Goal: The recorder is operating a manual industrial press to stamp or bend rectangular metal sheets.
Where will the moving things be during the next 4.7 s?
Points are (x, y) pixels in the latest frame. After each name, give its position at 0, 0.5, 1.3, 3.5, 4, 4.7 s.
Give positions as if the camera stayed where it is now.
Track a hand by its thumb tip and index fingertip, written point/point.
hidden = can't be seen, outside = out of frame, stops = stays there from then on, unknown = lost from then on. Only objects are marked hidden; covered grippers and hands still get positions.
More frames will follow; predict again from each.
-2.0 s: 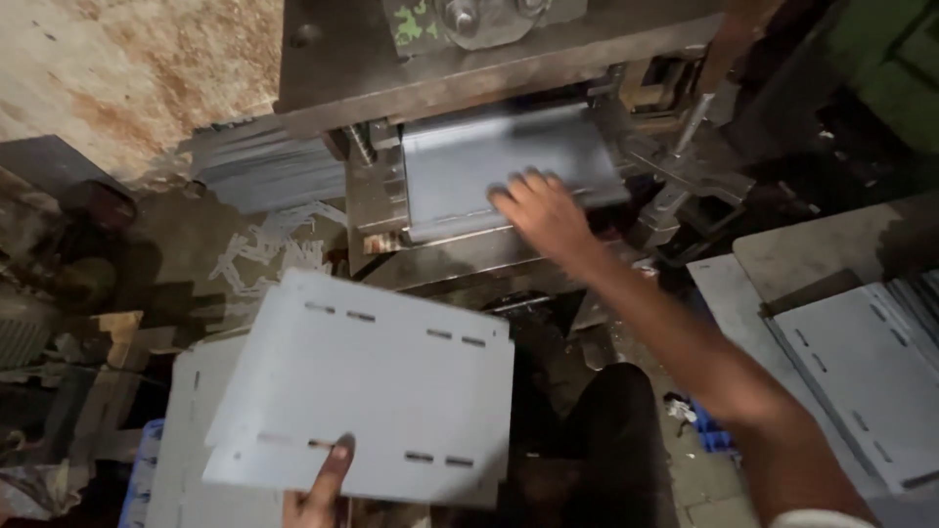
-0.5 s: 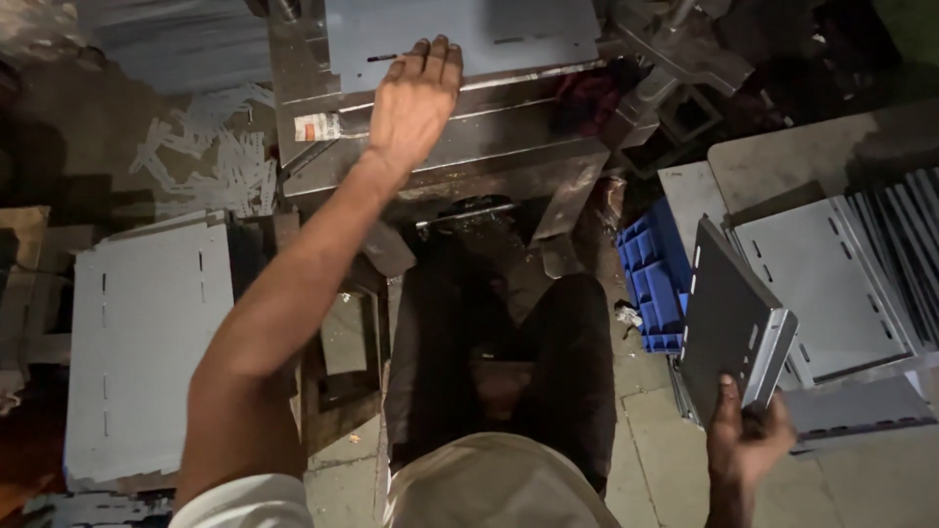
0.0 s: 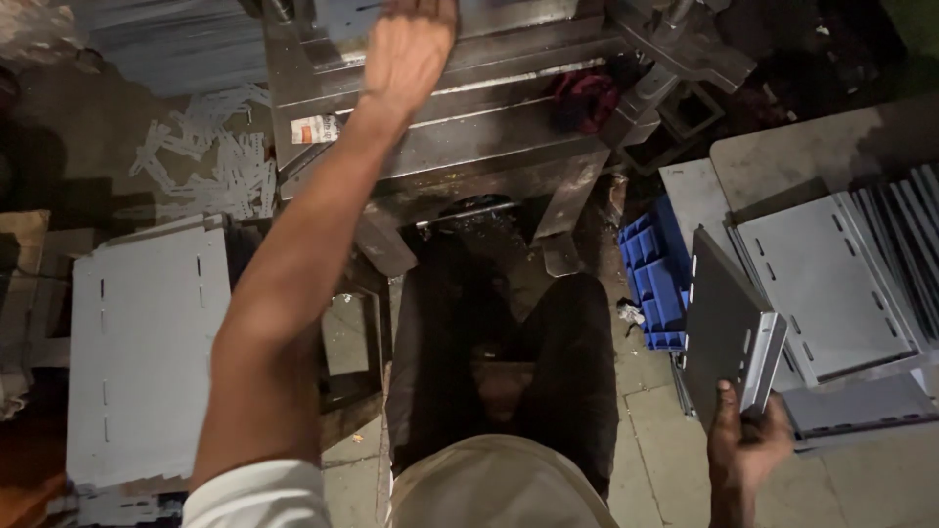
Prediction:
grey slotted metal sheet: (729, 326) (737, 335) (723, 335) (803, 272) stops
grey slotted metal sheet: (352, 15) (455, 5) outside outside (572, 168) (649, 278)
grey slotted metal sheet: (150, 355) (150, 355) (150, 355) (277, 308) (337, 159) (422, 7)
left hand: (434, 30)/(436, 4) (438, 6)/(426, 6) (329, 251)/(299, 228) (221, 363)/(232, 355) (314, 222)/(323, 210) (398, 33)/(388, 65)
right hand: (726, 386)/(735, 394) (733, 394)/(741, 402) (724, 387)/(744, 388) (401, 44)/outside (601, 251)/(609, 226) (663, 342)/(683, 337)

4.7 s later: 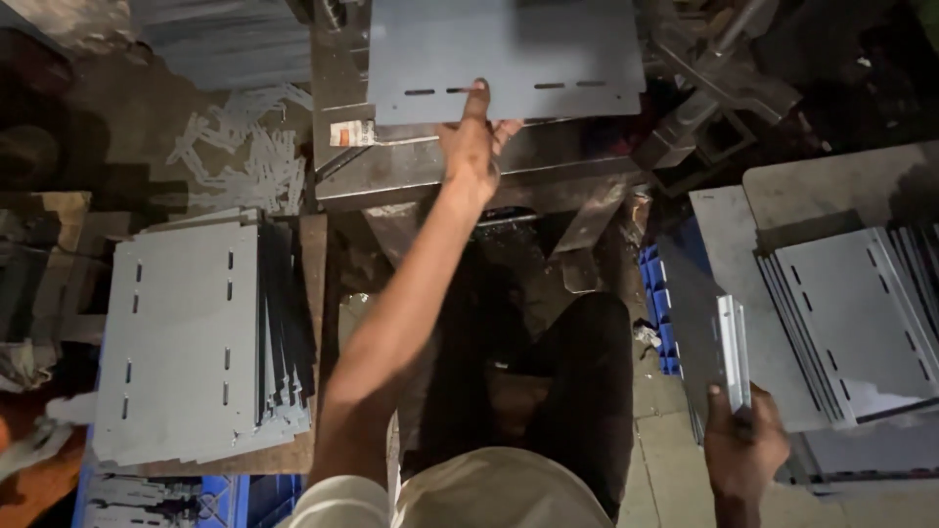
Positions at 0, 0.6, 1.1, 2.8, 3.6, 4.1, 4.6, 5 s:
grey slotted metal sheet: (704, 323) (702, 339) (706, 344) (713, 361) (857, 344) (873, 318) (865, 340) (865, 340)
grey slotted metal sheet: (503, 47) (503, 41) (502, 36) (424, 34) (505, 14) (505, 14) (505, 14) (515, 42)
grey slotted metal sheet: (179, 340) (179, 340) (179, 340) (179, 340) (179, 340) (176, 322) (173, 303) (352, 292)
left hand: (483, 75)/(462, 99) (497, 56)/(514, 69) (484, 35)/(499, 53) (518, 59)/(503, 37) unknown
right hand: (718, 390)/(739, 387) (712, 394)/(731, 393) (715, 398)/(734, 396) (720, 414)/(741, 409) (828, 387)/(832, 363) (795, 323)/(830, 309) (580, 196)/(598, 173) (512, 110)/(509, 70)

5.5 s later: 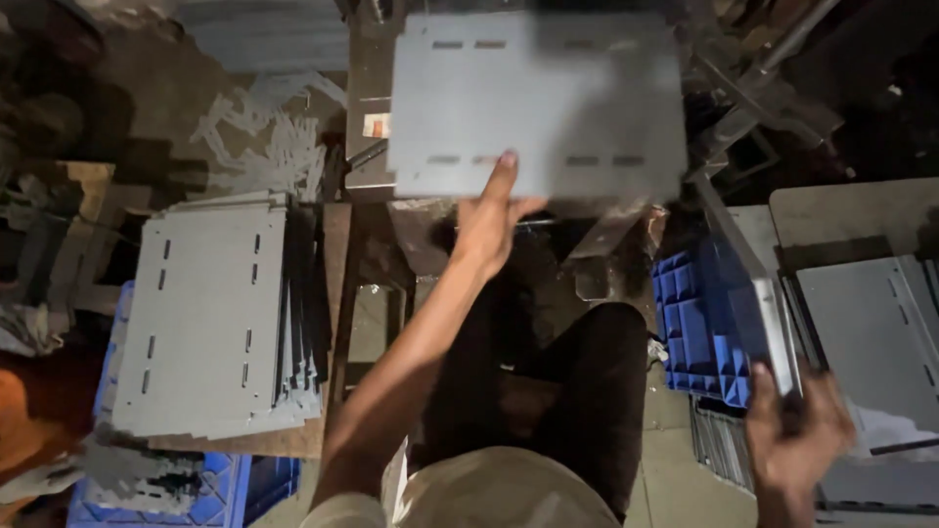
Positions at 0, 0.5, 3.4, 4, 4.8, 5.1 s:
grey slotted metal sheet: (745, 286) (719, 330) (911, 352) hidden hidden (908, 371)
grey slotted metal sheet: (536, 106) (545, 55) outside stops
grey slotted metal sheet: (202, 320) (202, 320) (202, 320) (200, 330) (228, 352) (87, 328)
left hand: (507, 159)/(505, 155) (543, 53)/(569, 78) (373, 258)/(352, 240) (234, 274)/(167, 263) (301, 354)/(245, 324) (110, 358)/(109, 387)
right hand: (754, 370)/(770, 363) (734, 403)/(752, 401) (798, 344)/(832, 336) (596, 314)/(607, 297) (560, 332)/(568, 315) (558, 231)/(569, 210)

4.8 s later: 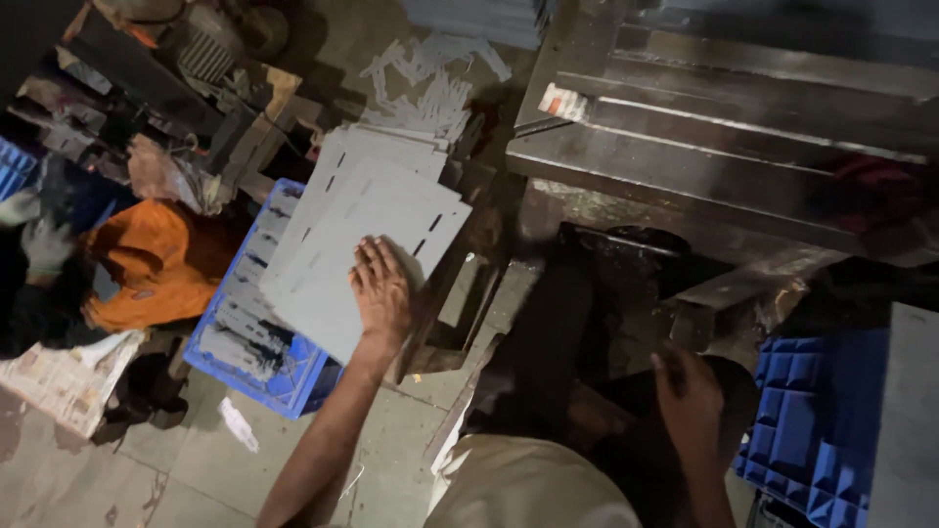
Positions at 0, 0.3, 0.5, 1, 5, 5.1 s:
grey slotted metal sheet: (792, 18) (792, 18) (792, 18) (817, 210) outside outside
grey slotted metal sheet: (367, 257) (290, 195) (349, 180) (572, 222) (784, 7) (784, 7)
left hand: (403, 286)/(369, 243) (276, 229)/(267, 252) (314, 247)/(316, 267) (535, 260)/(521, 249) (403, 197)/(410, 184) (449, 217)/(454, 203)
right hand: (654, 358)/(667, 344) (700, 255)/(719, 238) (741, 97)/(805, 45) (797, 304)/(812, 267) (877, 437)/(931, 449) (834, 398)/(873, 399)

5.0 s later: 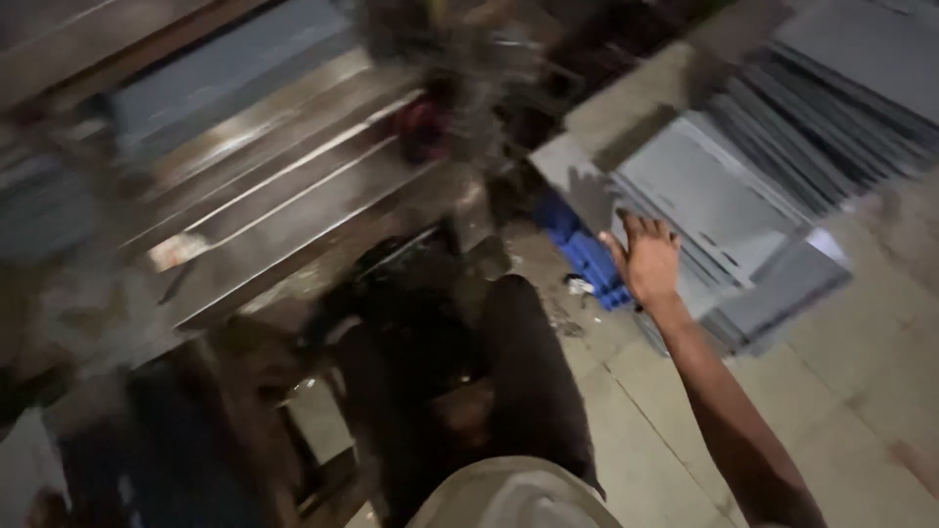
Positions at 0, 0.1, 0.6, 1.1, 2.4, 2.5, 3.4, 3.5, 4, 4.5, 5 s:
grey slotted metal sheet: (227, 81) (227, 81) (227, 81) (227, 81) (600, 198) (609, 209) (579, 254) (581, 257) (586, 264) (606, 268) (618, 273)
grey slotted metal sheet: (26, 469) (26, 469) outside outside (283, 143) (288, 119) (203, 140) (191, 143) hidden hidden hidden
left hand: (103, 461)/(104, 439) (194, 411)/(189, 394) (100, 482)/(14, 509) (239, 485)/(115, 520) (268, 198)/(287, 197) (275, 157)/(293, 168) unknown
right hand: (607, 237)/(632, 215) (564, 242)/(580, 221) (457, 299)/(456, 274) (428, 311)/(424, 290) (636, 283)/(675, 261) (647, 288)/(684, 267) (610, 308)/(623, 309) (614, 310)/(627, 312) (617, 312)/(631, 315) (629, 314)/(646, 322) (643, 322)/(656, 320)

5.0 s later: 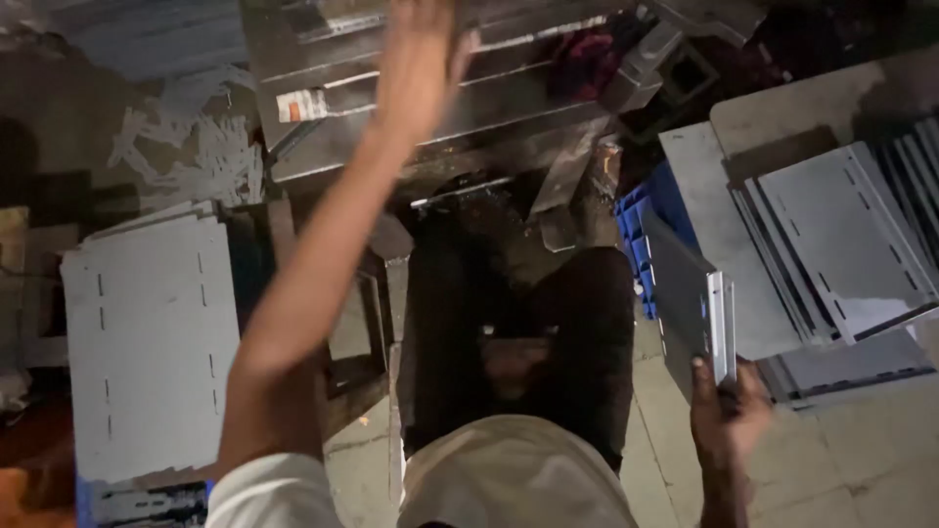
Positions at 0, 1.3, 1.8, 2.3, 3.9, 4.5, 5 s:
grey slotted metal sheet: (690, 305) (882, 263) (837, 252) stops
grey slotted metal sheet: hidden outside outside outside (677, 281) (678, 294) (673, 308)
grey slotted metal sheet: (151, 349) hidden hidden (273, 294) (417, 15) hidden hidden
right hand: (698, 363)/(713, 365) (862, 283)/(854, 256) (725, 248)/(759, 230) (416, 28)/outside (683, 339)/(698, 343) (682, 352)/(698, 357) (681, 361)/(695, 367)

